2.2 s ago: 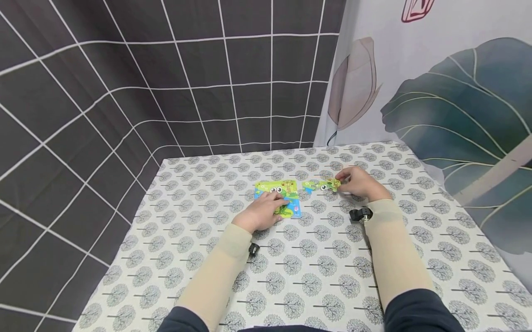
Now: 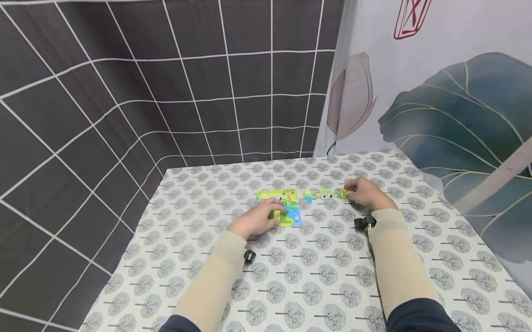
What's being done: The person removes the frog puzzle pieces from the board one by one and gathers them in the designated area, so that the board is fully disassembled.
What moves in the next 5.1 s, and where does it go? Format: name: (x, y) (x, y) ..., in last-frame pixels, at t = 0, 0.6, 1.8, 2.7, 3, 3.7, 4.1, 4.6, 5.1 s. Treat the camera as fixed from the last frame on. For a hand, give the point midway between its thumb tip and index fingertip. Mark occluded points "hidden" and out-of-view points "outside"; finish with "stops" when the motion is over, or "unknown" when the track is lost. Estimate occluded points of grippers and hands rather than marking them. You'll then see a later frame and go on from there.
left hand: (287, 216) (263, 220) stops
right hand: (350, 192) (350, 189) (310, 187) (287, 198) (280, 203) (273, 207) stops

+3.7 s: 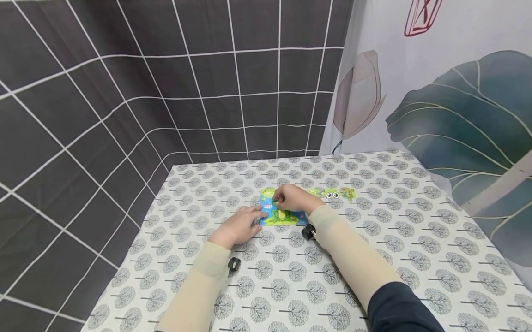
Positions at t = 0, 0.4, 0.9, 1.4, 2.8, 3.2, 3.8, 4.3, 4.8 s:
blue puzzle piece with pink flower: (267, 205) (267, 205) (267, 204) (268, 204) (269, 203) (270, 203) (274, 203) (281, 202) (292, 204)
right hand: (278, 205) (278, 206) (278, 207) (278, 206) (281, 203) (281, 203) (286, 203) (294, 202) (304, 204)

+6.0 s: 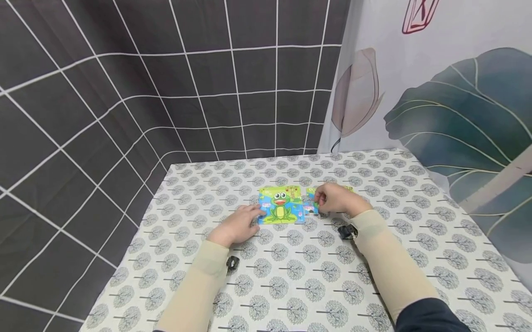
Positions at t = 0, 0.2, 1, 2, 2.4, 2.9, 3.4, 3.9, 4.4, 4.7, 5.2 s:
left hand: (267, 220) (267, 220) (267, 220) (266, 220) (267, 218) (275, 219) (281, 222) stops
right hand: (323, 207) (326, 206) (327, 206) (327, 205) (322, 202) (308, 203) (298, 203) (290, 204) (286, 206) stops

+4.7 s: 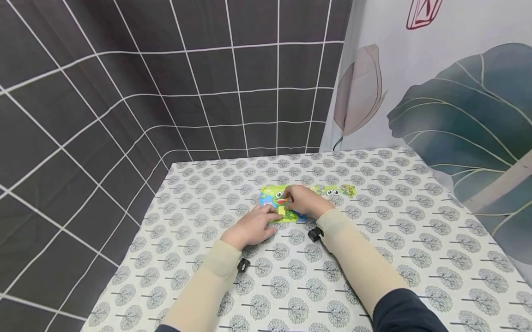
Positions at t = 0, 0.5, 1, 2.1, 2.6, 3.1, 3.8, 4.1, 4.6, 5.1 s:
frog mouth puzzle piece: (281, 203) (281, 203) (282, 202) (282, 202) (282, 201) (284, 201) (294, 199) (300, 200) (314, 202) (326, 203)
right hand: (287, 204) (287, 204) (288, 203) (291, 199) (290, 198) (293, 197) (302, 195) (307, 196) (322, 197) (335, 200)

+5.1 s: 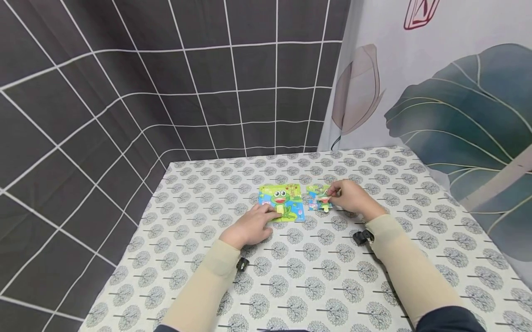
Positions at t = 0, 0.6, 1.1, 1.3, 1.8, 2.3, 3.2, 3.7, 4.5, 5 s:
frog mouth puzzle piece: (324, 202) (332, 205) (334, 204) (334, 205) (334, 205) (333, 205) (334, 209) (334, 209) hidden hidden
left hand: (281, 222) (280, 222) (281, 222) (281, 222) (281, 223) (281, 223) (280, 221) (288, 219) (293, 221) (293, 222)
right hand: (333, 199) (341, 203) (342, 203) (341, 203) (342, 204) (341, 204) (327, 196) (312, 198) (300, 202) (299, 202)

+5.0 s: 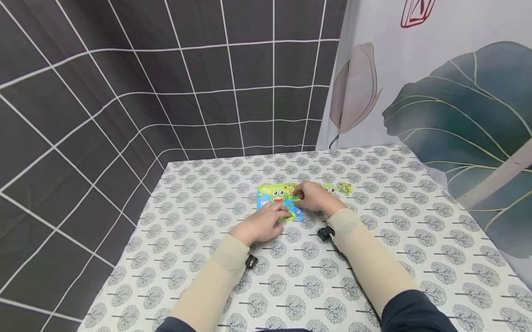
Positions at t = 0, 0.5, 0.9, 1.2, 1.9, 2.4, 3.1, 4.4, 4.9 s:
green and blue edge puzzle piece: (293, 200) (293, 200) (293, 199) (292, 198) (291, 197) (292, 196) (296, 195) (336, 196) (347, 199)
right hand: (297, 201) (297, 200) (297, 200) (299, 198) (299, 193) (300, 193) (306, 190) (346, 194) (356, 197)

